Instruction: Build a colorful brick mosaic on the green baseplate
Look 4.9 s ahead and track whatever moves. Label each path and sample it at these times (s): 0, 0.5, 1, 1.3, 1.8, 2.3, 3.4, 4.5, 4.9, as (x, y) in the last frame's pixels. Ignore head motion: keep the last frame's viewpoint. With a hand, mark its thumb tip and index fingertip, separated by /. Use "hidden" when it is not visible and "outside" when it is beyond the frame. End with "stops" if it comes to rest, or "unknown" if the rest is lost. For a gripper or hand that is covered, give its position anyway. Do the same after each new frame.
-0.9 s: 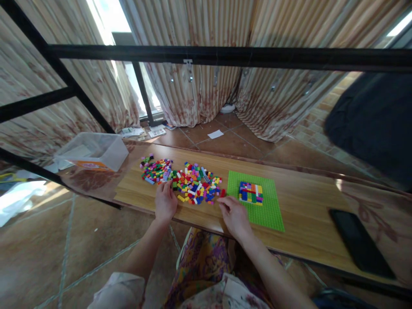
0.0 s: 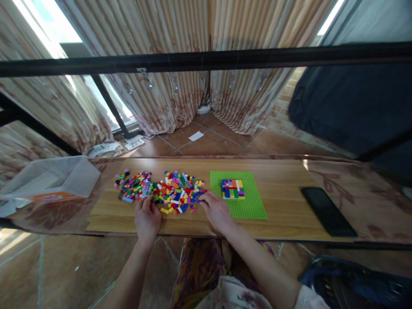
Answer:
small dark blue brick: hidden (249, 195) (241, 193) (241, 193) (241, 192) (241, 191) hidden hidden hidden
small blue brick: hidden hidden hidden hidden hidden hidden hidden (227, 204) (243, 195)
right hand: (202, 203)/(198, 203) (254, 198)/(249, 196) (245, 197)/(242, 195) (242, 197)/(240, 196) (246, 196)/(240, 194) (248, 197)/(239, 195) (201, 200)/(195, 199) (232, 205)/(228, 204) (247, 198)/(245, 198)

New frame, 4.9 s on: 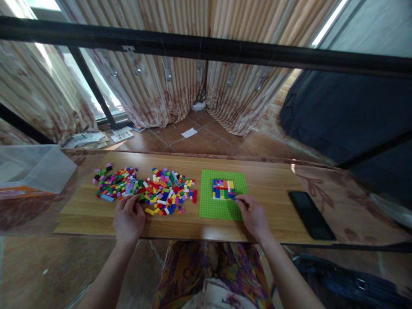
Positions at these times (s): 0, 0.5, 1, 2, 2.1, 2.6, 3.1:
right hand: (238, 200)/(235, 200) (236, 197)/(233, 199) (232, 195)/(233, 194) (239, 184)/(236, 186) (242, 177)/(237, 177) (210, 192)/(208, 181) (212, 194)/(212, 183)

